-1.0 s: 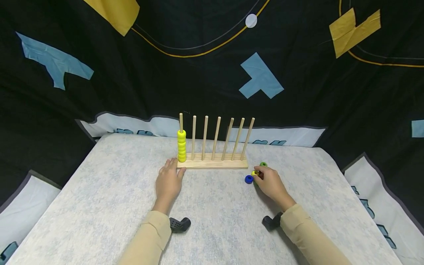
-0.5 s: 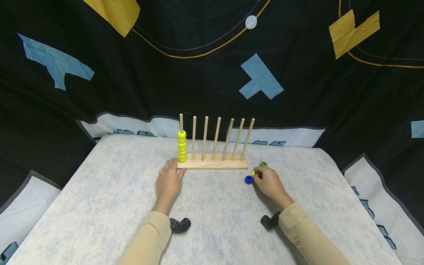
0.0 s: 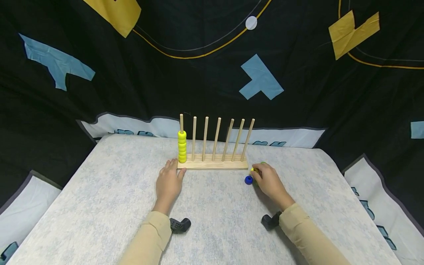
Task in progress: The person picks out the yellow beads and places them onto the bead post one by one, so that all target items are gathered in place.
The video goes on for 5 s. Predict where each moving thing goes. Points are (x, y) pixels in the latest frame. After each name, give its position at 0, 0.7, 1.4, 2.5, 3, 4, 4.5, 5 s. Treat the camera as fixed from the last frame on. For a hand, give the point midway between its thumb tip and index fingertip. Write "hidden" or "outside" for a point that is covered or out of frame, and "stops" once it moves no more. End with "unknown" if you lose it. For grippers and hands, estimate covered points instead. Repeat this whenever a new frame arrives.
yellow bead: (253, 169) (228, 157) (212, 118) (182, 111) (181, 115) (182, 129) stops
right hand: (245, 169) (221, 156) (206, 118) (177, 110) (174, 113) (190, 115) (209, 131) (216, 152)

